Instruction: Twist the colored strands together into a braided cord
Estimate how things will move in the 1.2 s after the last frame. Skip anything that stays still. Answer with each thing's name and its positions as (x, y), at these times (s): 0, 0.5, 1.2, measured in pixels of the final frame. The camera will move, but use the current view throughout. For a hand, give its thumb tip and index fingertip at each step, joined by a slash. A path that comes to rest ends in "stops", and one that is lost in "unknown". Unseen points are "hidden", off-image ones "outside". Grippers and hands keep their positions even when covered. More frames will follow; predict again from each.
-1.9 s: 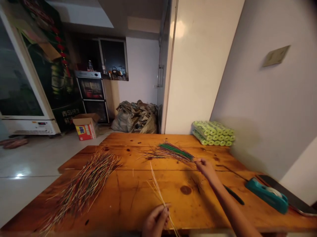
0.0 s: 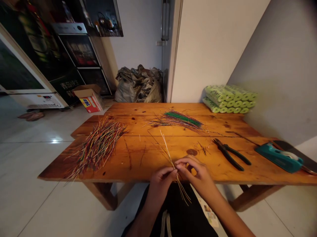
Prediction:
small bundle of thin colored strands: (175, 170) (178, 171) (184, 180)
left hand: (178, 169)/(182, 170) (179, 171)/(181, 174) (185, 176)/(188, 179)
right hand: (179, 165)/(176, 164) (178, 162)/(178, 166) (194, 144)/(192, 146)

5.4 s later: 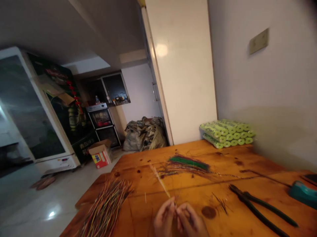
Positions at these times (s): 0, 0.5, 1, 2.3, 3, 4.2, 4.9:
small bundle of thin colored strands: (171, 200) (187, 215) (183, 224) (175, 229) outside outside outside
left hand: (177, 201)/(174, 199) (189, 217)/(188, 218) (179, 219)/(180, 220) (174, 225)/(173, 226) outside outside outside
right hand: (177, 209)/(179, 221) (194, 226)/outside (187, 227)/outside (179, 236)/outside outside outside (220, 225)/(216, 209)

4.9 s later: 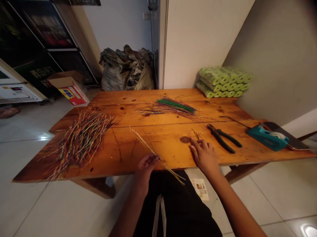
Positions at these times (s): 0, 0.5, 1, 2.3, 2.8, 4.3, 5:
small bundle of thin colored strands: (158, 158) (160, 159) (159, 158) (170, 168) (167, 168) (164, 170) (167, 172)
left hand: (158, 158)/(157, 156) (161, 158)/(159, 157) (160, 158)/(158, 157) (170, 166)/(168, 168) (167, 167)/(165, 167) (167, 169)/(163, 173) (163, 171)/(164, 168)
right hand: (193, 146)/(193, 138) (191, 144)/(190, 140) (188, 150)/(186, 142) (173, 173)/(172, 173) (178, 162)/(177, 162) (169, 169)/(167, 162) (173, 169)/(171, 161)

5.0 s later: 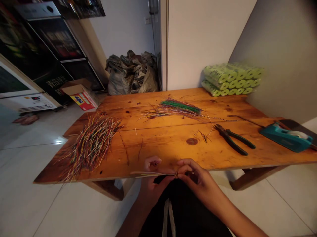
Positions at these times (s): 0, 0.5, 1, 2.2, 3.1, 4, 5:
left hand: (170, 174)/(171, 171) (172, 172)/(172, 169) (176, 171)/(175, 173) (174, 172)/(176, 174) (176, 172)/(177, 177) (171, 177)/(172, 180) (159, 172)/(167, 169)
right hand: (180, 172)/(177, 164) (182, 172)/(177, 167) (186, 182)/(174, 179) (179, 174)/(178, 173) (176, 178)/(181, 178) (179, 173)/(176, 185) (180, 181)/(174, 184)

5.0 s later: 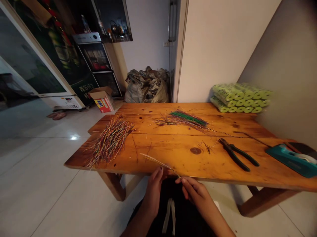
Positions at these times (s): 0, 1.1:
small bundle of thin colored strands: (176, 173) (200, 180)
left hand: (164, 168)/(170, 168) (113, 137)/(111, 138)
right hand: (181, 179)/(175, 183) (208, 180)/(203, 178)

